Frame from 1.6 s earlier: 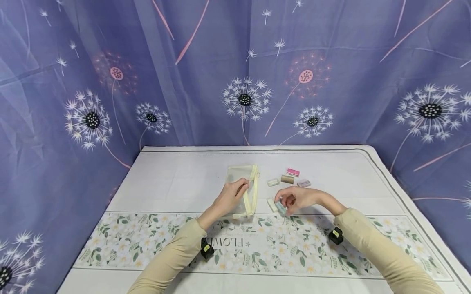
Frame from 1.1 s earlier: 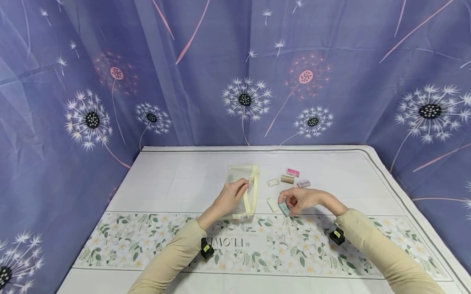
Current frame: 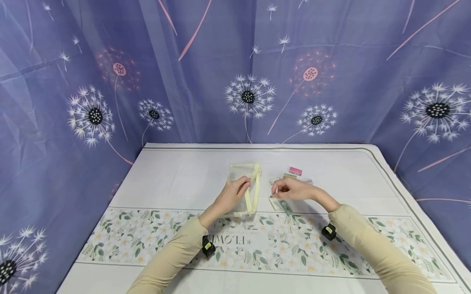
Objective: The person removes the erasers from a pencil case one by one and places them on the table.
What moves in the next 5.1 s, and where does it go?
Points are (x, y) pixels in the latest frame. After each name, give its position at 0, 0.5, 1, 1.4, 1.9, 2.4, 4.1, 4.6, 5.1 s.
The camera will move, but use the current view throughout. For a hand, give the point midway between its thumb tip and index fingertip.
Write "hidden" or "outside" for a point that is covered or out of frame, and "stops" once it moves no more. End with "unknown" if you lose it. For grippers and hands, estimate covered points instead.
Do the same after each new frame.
right hand: (276, 196) (269, 191) (267, 191) (264, 190) (256, 186) (253, 188) unknown

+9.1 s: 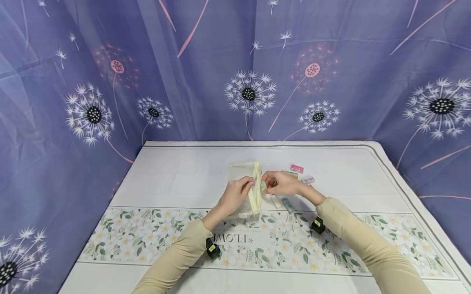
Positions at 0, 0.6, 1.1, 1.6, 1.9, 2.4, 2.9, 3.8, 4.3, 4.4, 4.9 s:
mint green and white eraser: (263, 185) (267, 184) (272, 182) (273, 182) (274, 182) (277, 182) (279, 183) (283, 181) stops
right hand: (265, 188) (269, 186) (274, 184) (275, 184) (276, 184) (279, 185) (281, 185) (285, 183) stops

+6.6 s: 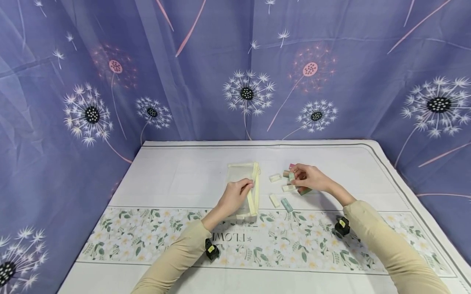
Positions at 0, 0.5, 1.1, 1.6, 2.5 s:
mint green and white eraser: (291, 177) (294, 176) (297, 174) (301, 173) (308, 170)
right hand: (293, 179) (295, 177) (299, 174) (302, 172) (311, 169)

